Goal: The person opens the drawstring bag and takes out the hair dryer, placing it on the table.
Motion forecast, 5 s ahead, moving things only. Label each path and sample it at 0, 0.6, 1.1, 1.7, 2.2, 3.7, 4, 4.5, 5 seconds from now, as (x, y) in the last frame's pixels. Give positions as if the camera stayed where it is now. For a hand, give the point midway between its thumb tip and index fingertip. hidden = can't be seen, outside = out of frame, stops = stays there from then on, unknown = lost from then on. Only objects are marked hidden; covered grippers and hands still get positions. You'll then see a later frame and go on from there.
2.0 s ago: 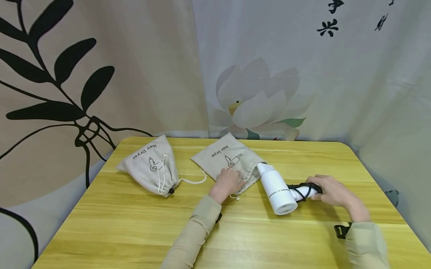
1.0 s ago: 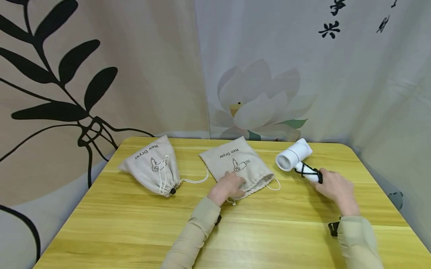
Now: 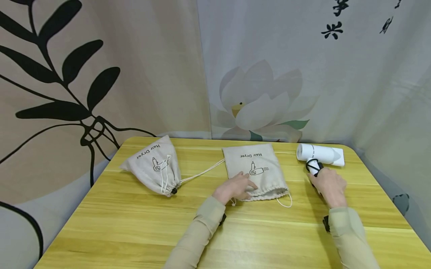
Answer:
beige drawstring hair dryer bag: (255, 170) (256, 171) (256, 171) (258, 171) (268, 170) (273, 169) stops
beige drawstring hair dryer bag: (156, 166) (156, 166) (156, 166) (155, 163) (156, 164) (197, 157) (206, 157) (219, 157) (226, 159)
left hand: (250, 194) (248, 189) (190, 163) (165, 168) (167, 169) (204, 168) (212, 167) (222, 169) (226, 175)
right hand: (310, 179) (297, 173) (247, 185) (248, 191) (256, 189) (262, 190) (263, 190) (262, 190) (259, 191)

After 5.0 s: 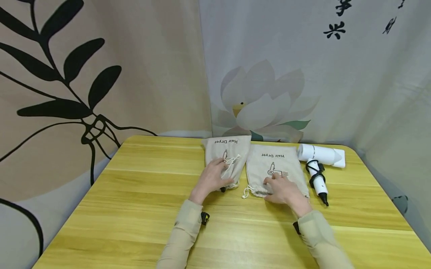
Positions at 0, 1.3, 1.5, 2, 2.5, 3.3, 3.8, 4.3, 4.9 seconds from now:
left hand: (226, 174) (218, 183) (218, 182) (218, 180) (218, 177) (215, 175) (214, 175) (212, 175) (207, 175)
right hand: (259, 191) (229, 183) (229, 182) (230, 179) (230, 176) (231, 176) (232, 176) (233, 175) (239, 176)

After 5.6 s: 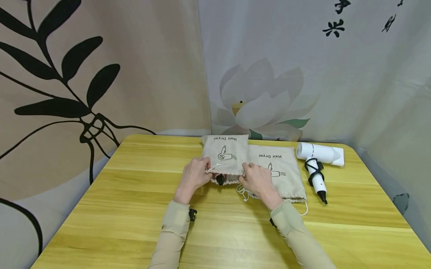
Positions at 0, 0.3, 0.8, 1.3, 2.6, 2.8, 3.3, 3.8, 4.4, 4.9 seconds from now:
left hand: (205, 173) (204, 173) (199, 173) (195, 171) (198, 175) (200, 174) (208, 172) (212, 169) (206, 171) (203, 172)
right hand: (239, 174) (241, 174) (244, 174) (248, 175) (236, 176) (224, 173) (221, 161) (220, 157) (231, 163) (246, 160)

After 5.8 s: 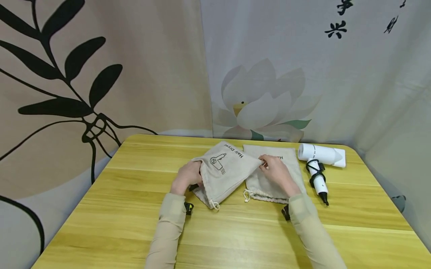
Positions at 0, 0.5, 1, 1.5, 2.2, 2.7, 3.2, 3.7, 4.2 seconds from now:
pink hair dryer with black cord: (195, 185) (195, 185) (195, 178) (193, 176) (192, 177) (192, 176) (192, 173) stops
left hand: (199, 172) (198, 177) (196, 179) (194, 179) (188, 179) (189, 177) (193, 174) (194, 173) (189, 175)
right hand: (255, 163) (257, 166) (260, 167) (262, 166) (265, 166) (259, 165) (245, 171) (244, 174) (243, 175)

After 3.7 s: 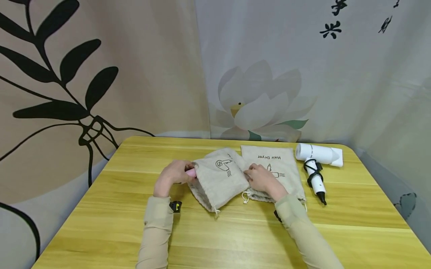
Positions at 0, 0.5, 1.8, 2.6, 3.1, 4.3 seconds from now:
left hand: (191, 174) (187, 176) (182, 174) (185, 168) (185, 170) (174, 175)
right hand: (242, 175) (241, 176) (241, 169) (232, 165) (232, 168) (232, 170)

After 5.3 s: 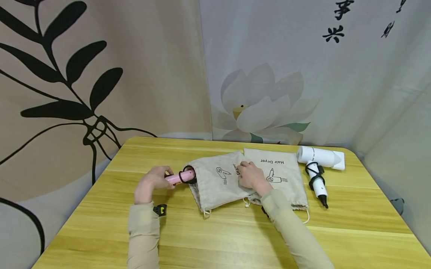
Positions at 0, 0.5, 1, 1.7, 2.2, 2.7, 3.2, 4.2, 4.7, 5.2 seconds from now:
beige drawstring hair dryer bag: (219, 181) (219, 180) (221, 172) (221, 172) (221, 172) (221, 172) (222, 173) (223, 174) stops
pink hair dryer with black cord: (185, 176) (185, 177) (190, 172) (191, 171) (190, 172) (190, 173) (191, 175) (194, 178) stops
left hand: (170, 181) (171, 182) (178, 177) (180, 178) (178, 179) stops

